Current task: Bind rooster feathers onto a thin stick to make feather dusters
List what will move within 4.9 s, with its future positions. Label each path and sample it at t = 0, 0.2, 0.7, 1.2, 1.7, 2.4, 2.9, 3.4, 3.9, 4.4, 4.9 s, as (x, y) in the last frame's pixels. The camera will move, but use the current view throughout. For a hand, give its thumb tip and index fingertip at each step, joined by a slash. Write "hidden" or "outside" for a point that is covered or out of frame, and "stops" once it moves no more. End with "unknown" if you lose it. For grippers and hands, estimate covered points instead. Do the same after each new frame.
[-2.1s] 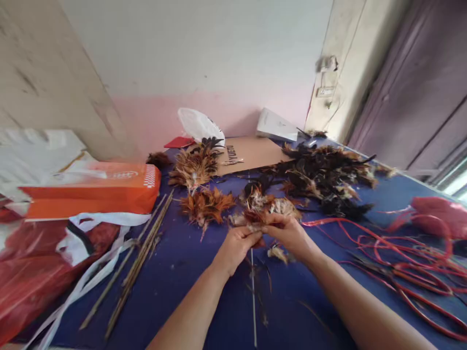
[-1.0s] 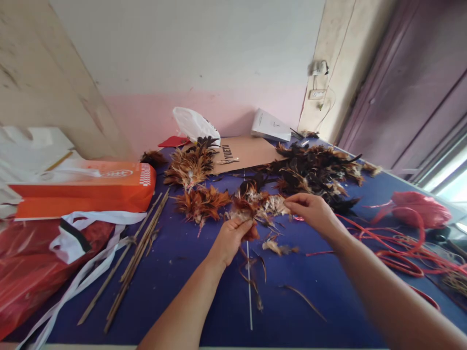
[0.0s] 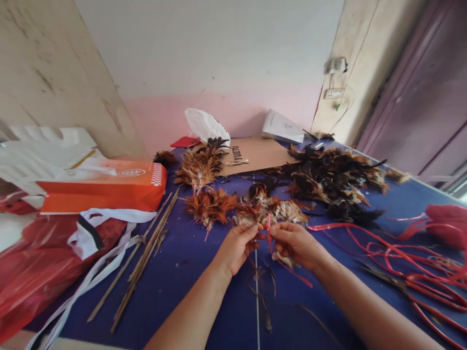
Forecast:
small brown feather bundle: (253, 218) (256, 220) (260, 225) (259, 224) (257, 223) (259, 223) stops
short red plastic string: (279, 259) (275, 262) (279, 259) (269, 262) (262, 255) (265, 258) (263, 258) (274, 263) (272, 264) (267, 258) (265, 258)
left hand: (259, 227)/(264, 228) (264, 230)/(269, 229) (268, 237)/(272, 238) (269, 238)/(271, 238) (266, 235)/(269, 233) (268, 235)/(271, 235) (267, 235)/(271, 236) (268, 236)/(272, 237) (269, 237)/(273, 237) stops

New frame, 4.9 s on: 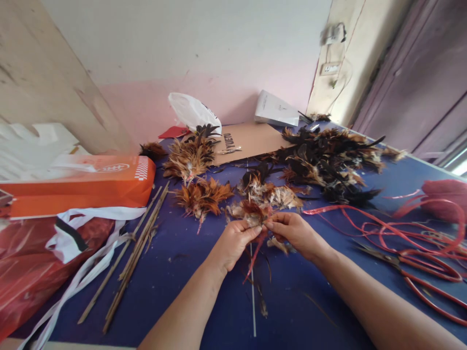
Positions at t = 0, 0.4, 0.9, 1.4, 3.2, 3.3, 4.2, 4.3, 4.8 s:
small brown feather bundle: (253, 214) (249, 214) (230, 206) (231, 202) (208, 197) (219, 199) (237, 204) (241, 206) (247, 212)
short red plastic string: (257, 248) (254, 243) (293, 208) (315, 237) (348, 259) stops
thin red binding strand: hidden hidden (249, 217) (245, 223) (226, 236) (237, 233) (255, 216) (255, 219) (255, 224)
left hand: (263, 229)/(268, 224) (262, 226)/(265, 224) (240, 214)/(243, 213) (243, 215)/(245, 213) (223, 204)/(223, 202) (234, 209)/(237, 207) (247, 215)/(252, 212) (250, 218)/(256, 216) (256, 222)/(257, 229)
right hand: (265, 223)/(268, 230) (269, 226)/(271, 233) (330, 186)/(328, 194) (312, 217)/(310, 213) (329, 226)/(327, 215) unknown

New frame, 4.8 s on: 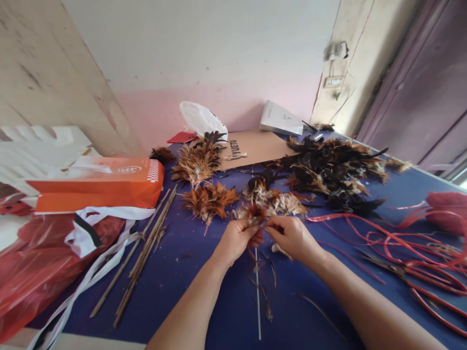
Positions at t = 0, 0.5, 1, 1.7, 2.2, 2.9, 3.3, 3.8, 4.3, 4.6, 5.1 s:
small brown feather bundle: (254, 216) (253, 218) (259, 235) (265, 240) (255, 214) (279, 221) (261, 211) (263, 212) (267, 235) (269, 237) (266, 239)
thin red binding strand: (262, 227) (262, 228) (271, 267) (284, 260) (258, 229) (273, 233) (262, 226) (259, 230) (266, 234) stops
left hand: (263, 226)/(263, 232) (263, 230)/(261, 237) (267, 249)/(264, 259) (272, 252)/(273, 263) (257, 219)/(259, 229) (274, 235)/(276, 247) (261, 219)/(263, 228) (262, 224)/(260, 237) (270, 237)/(264, 249) (261, 230)/(259, 240) (267, 228)/(268, 236)
right hand: (270, 228)/(267, 233) (271, 227)/(269, 232) (266, 246)/(264, 249) (271, 234)/(272, 241) (265, 229)/(261, 233) (278, 226)/(277, 235) (270, 228)/(269, 237) (267, 234)/(265, 242) (273, 235)/(269, 242) (274, 235)/(274, 244) (275, 235)/(275, 242)

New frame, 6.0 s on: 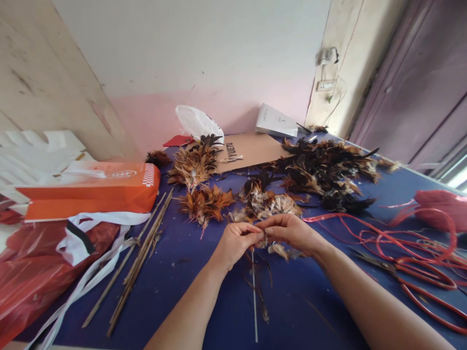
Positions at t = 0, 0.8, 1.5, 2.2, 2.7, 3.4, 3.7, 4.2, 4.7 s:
small brown feather bundle: (263, 237) (262, 239) (260, 236) (258, 232) (256, 229) (259, 229) (260, 223) (260, 228) (259, 214)
left hand: (264, 234)/(264, 235) (263, 235)/(261, 235) (261, 235)/(261, 233) (255, 229)/(261, 230) (259, 229)/(260, 230) (260, 232)/(259, 237) (256, 221)/(259, 229) (264, 235)/(258, 228) (257, 227)/(252, 223)
right hand: (266, 231)/(259, 229) (263, 229)/(262, 233) (262, 232)/(261, 233) (263, 229)/(260, 231) (267, 224)/(263, 226) (274, 220)/(272, 222) (272, 221)/(267, 221) (266, 226)/(261, 226) (262, 223)/(260, 222)

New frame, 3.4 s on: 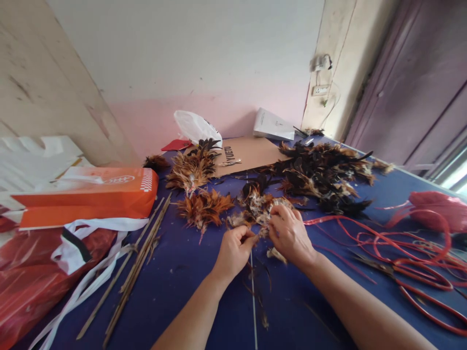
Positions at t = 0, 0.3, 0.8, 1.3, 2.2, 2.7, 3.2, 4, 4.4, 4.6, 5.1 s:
small brown feather bundle: (257, 233) (258, 227) (258, 232) (257, 218) (256, 223) (257, 222) (258, 222) (256, 224) (255, 224) (255, 225) (215, 205)
left hand: (258, 236)/(258, 242) (254, 226)/(257, 233) (262, 240)/(257, 232) (255, 231)/(251, 227) (261, 236)/(260, 232) (260, 235)/(260, 234) (260, 234)/(258, 232) (260, 237)/(261, 233) (260, 235)/(259, 234) (259, 235)/(261, 233) (217, 214)/(217, 213)
right hand: (272, 224)/(270, 226) (270, 225)/(265, 224) (264, 230)/(259, 230) (260, 227)/(258, 226) (261, 234)/(261, 233) (261, 231)/(262, 230) (262, 232)/(258, 228) (262, 234)/(264, 234) (261, 232)/(262, 232) (260, 233)/(263, 235) (257, 232)/(257, 232)

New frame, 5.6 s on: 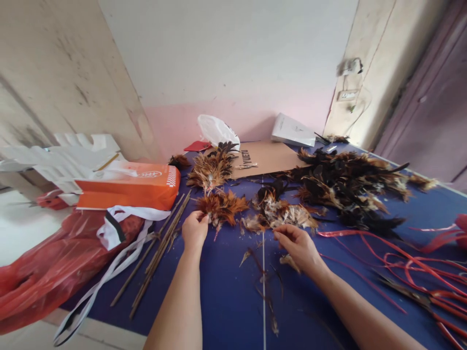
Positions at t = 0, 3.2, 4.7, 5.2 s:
right hand: (276, 234)/(274, 234) (286, 228)/(281, 231) (293, 214)/(297, 217) (309, 213)/(311, 215)

